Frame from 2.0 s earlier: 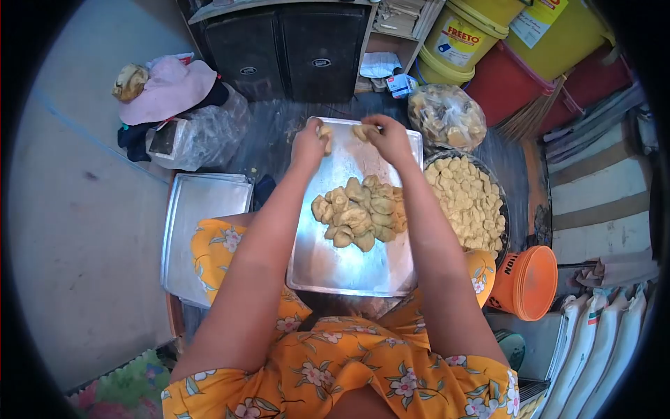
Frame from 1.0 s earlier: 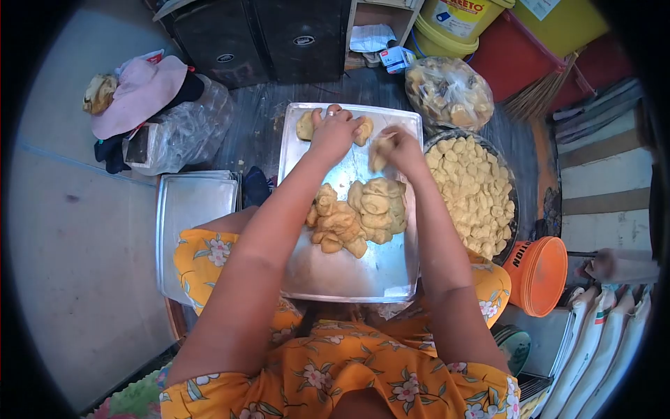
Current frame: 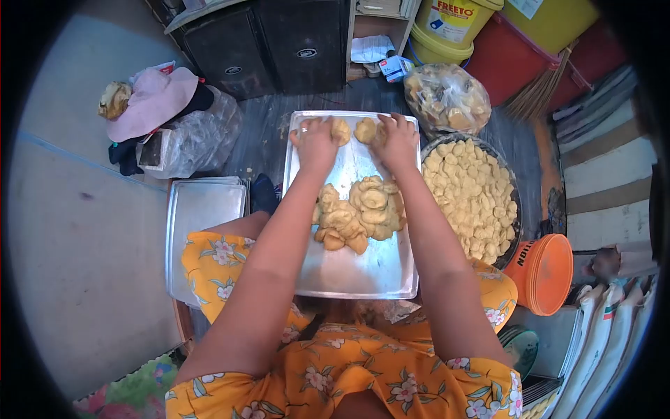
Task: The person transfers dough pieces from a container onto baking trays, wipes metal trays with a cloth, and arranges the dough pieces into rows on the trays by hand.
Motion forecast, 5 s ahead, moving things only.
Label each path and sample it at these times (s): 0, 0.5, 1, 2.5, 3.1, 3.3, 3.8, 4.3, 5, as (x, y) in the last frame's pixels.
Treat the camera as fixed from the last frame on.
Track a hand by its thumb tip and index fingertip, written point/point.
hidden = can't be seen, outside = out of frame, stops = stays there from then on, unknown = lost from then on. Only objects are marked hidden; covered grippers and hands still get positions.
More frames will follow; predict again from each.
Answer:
dough piece: hidden hidden (368, 188) (367, 172) stops
dough piece: hidden hidden hidden hidden hidden (320, 233) (303, 201) (304, 206) (301, 210)
dough piece: hidden hidden hidden hidden hidden hidden hidden (343, 233) (341, 213)
dough piece: hidden hidden hidden hidden (392, 212) (365, 200) (360, 204) (370, 213) (370, 213)
dough piece: hidden hidden hidden hidden hidden (397, 227) (396, 212) stops
left hand: (337, 135)/(330, 118) (332, 132)/(327, 120) (331, 189)/(324, 178) (349, 174)/(351, 163) (344, 197)/(342, 186) (323, 229)/(320, 223) (308, 205)/(302, 189) (315, 227)/(309, 220) (321, 263)/(321, 236)
right hand: (372, 139)/(380, 115) (382, 140)/(391, 116) (367, 194)/(367, 176) (388, 183)/(390, 166) (395, 223)/(394, 207) (396, 235)/(396, 221) (366, 210)/(366, 197) (343, 239)/(349, 224) (369, 284)/(374, 248)

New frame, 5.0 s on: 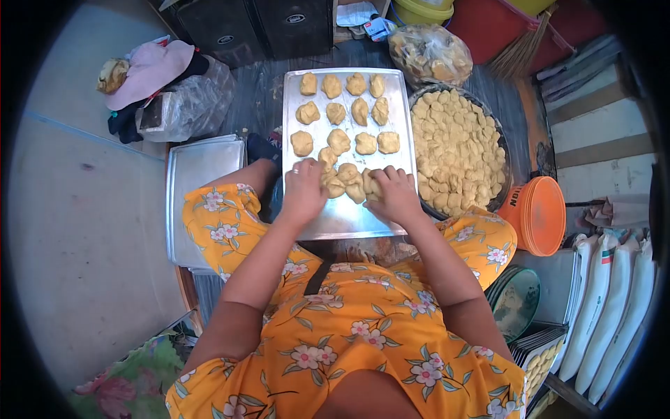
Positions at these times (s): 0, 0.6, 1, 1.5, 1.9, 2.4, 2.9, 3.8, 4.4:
dough piece: (328, 158) (328, 158) (328, 158) (328, 158) (315, 168) stops
dough piece: hidden (345, 173) (345, 173) (345, 173) (345, 170) (369, 167) stops
dough piece: hidden hidden hidden (385, 195) (389, 181) stops
dough piece: hidden hidden hidden hidden hidden hidden hidden (329, 189) (339, 202)
dough piece: hidden (335, 201) (334, 203) (334, 210) (334, 210) (334, 210) (338, 210) (344, 211) hidden
dough piece: hidden hidden hidden hidden hidden (365, 190) (369, 202) (385, 206) (389, 205)
small handful of dough pieces: (374, 185) (422, 170) (466, 140) hidden hidden hidden hidden hidden hidden
left hand: (323, 189)/(322, 163) (334, 213)/(333, 198) (333, 207)/(326, 186) (329, 190)/(318, 167) (318, 178)/(316, 158) (343, 186)/(342, 170) (361, 183)/(365, 171) (346, 221)/(342, 208) (340, 217)/(336, 206)
right hand: (370, 208)/(372, 172) (421, 176)/(432, 159) (462, 146)/(476, 129) (386, 189)/(383, 174) (345, 184)/(345, 168) (363, 180)/(372, 171) (372, 212)/(375, 195) (386, 206)/(394, 199) (358, 213)/(356, 197)

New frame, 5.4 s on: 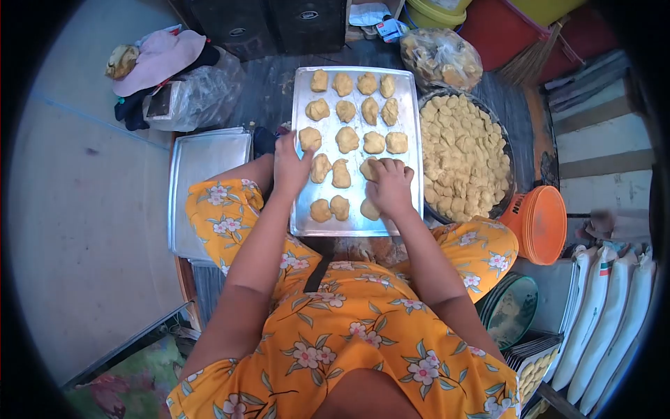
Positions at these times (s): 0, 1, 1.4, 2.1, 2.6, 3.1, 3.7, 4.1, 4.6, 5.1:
dough piece: (370, 208) (369, 203) (370, 203) (372, 204) (372, 204) (372, 204) (368, 203) (356, 209) (332, 221) hidden
left hand: (311, 149)/(300, 135) (329, 219)/(323, 202) (325, 211)/(314, 196) (313, 159)/(309, 145) (316, 146)/(311, 126) (330, 128)/(319, 107) (366, 220)/(373, 209) (215, 184)/(207, 174) (233, 255)/(226, 256) (194, 259)/(199, 252)
right hand: (368, 184)/(370, 162) (368, 211)/(370, 195) (344, 218)/(342, 207) (368, 184)/(370, 167) (394, 158)/(402, 145) (392, 121)/(394, 103) (393, 208)/(388, 201) (306, 197)/(300, 184) (218, 254)/(198, 247) (242, 133)/(248, 128)

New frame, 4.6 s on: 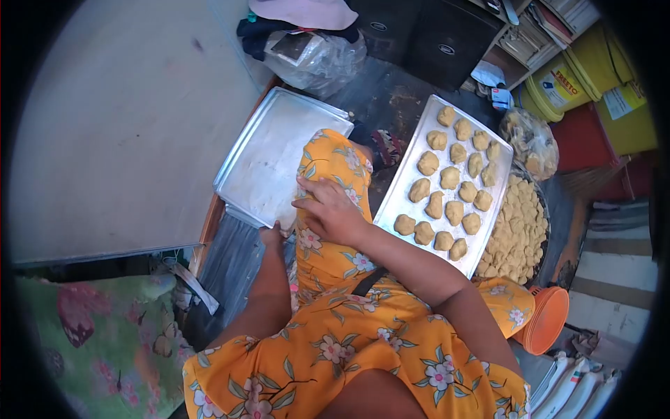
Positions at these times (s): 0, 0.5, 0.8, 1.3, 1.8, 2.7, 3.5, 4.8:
metal baking tray: (281, 159) (279, 155) (282, 155) (282, 154) (244, 171) (213, 129) (222, 155) (371, 130)
patterned cloth: (386, 148) (386, 148) (379, 154) (375, 142) (440, 63) (313, 90) (309, 6) (466, 92)
left hand: (278, 223)/(269, 220) (246, 208)/(252, 203) (254, 219)/(260, 214) (254, 220)/(261, 217) (224, 228)/(223, 215) (186, 250)/(181, 217) (192, 291)/(178, 250) (295, 227)/(327, 216)
right hand: (310, 219)/(297, 203) (364, 121)/(368, 119) (367, 157)/(369, 159) (388, 135)/(384, 137) (449, 53)/(451, 46) (304, 116)/(309, 104) (302, 32)/(304, 15) (487, 81)/(452, 71)

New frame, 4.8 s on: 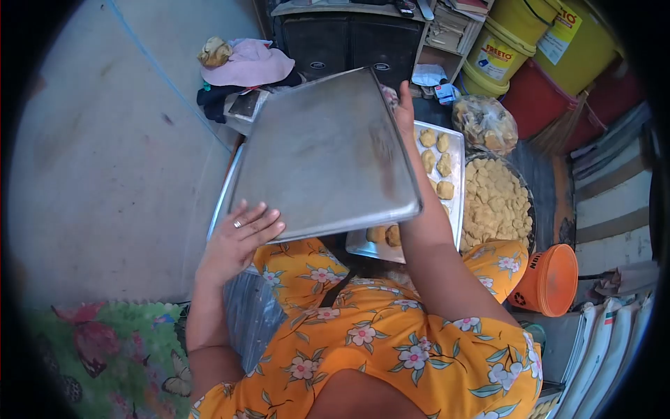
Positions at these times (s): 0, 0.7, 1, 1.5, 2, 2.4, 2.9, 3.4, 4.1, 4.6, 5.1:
metal baking tray: (319, 159) (275, 147) (248, 181) (191, 147) (371, 160) (409, 183) (410, 191) (407, 190) (407, 184) stops
patterned cloth: (390, 100) (256, 175) (324, 93) (269, 265) (275, 238) stops
left hand: (262, 245)/(282, 230) (210, 202)/(227, 176) (171, 266)/(186, 231) (120, 211)/(132, 195) (358, 238)/(391, 229) (354, 175)/(338, 162) (366, 178)/(358, 165) (365, 178)/(356, 165) (484, 194)/(487, 179) (476, 224)/(476, 201) (468, 236)/(477, 219)
right hand: (397, 84)/(366, 87) (267, 209)/(248, 178) (312, 104)/(317, 82) (294, 286)/(267, 283) (423, 143)/(412, 129) (462, 195)/(457, 184) (457, 198)/(463, 193) (452, 138)/(481, 110) (499, 240)/(509, 249) (494, 237)/(504, 249) (478, 248)/(491, 230)

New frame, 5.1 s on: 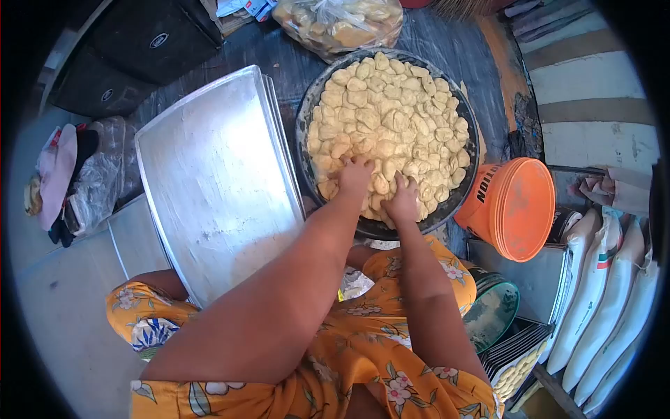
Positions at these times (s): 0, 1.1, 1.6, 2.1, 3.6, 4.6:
heap of dough pieces: (379, 186) (209, 218) (213, 236) (209, 232) stops
dough piece: hidden hidden (174, 230) (152, 151) (153, 150) (153, 144)
dough piece: hidden hidden (205, 178) (153, 149) (166, 137) (160, 141)
dough piece: hidden hidden hidden hidden (200, 119) (184, 124)
left hand: (360, 195)/(368, 162) (210, 230)/(191, 203) (178, 249)/(171, 209) (152, 156)/(149, 141) (207, 129)/(200, 107) (151, 151)/(144, 138)
right hand: (383, 204)/(396, 171) (223, 230)/(216, 189) (211, 184)/(204, 160) (171, 162)/(160, 139) (228, 121)/(214, 99) (170, 164)/(177, 142)

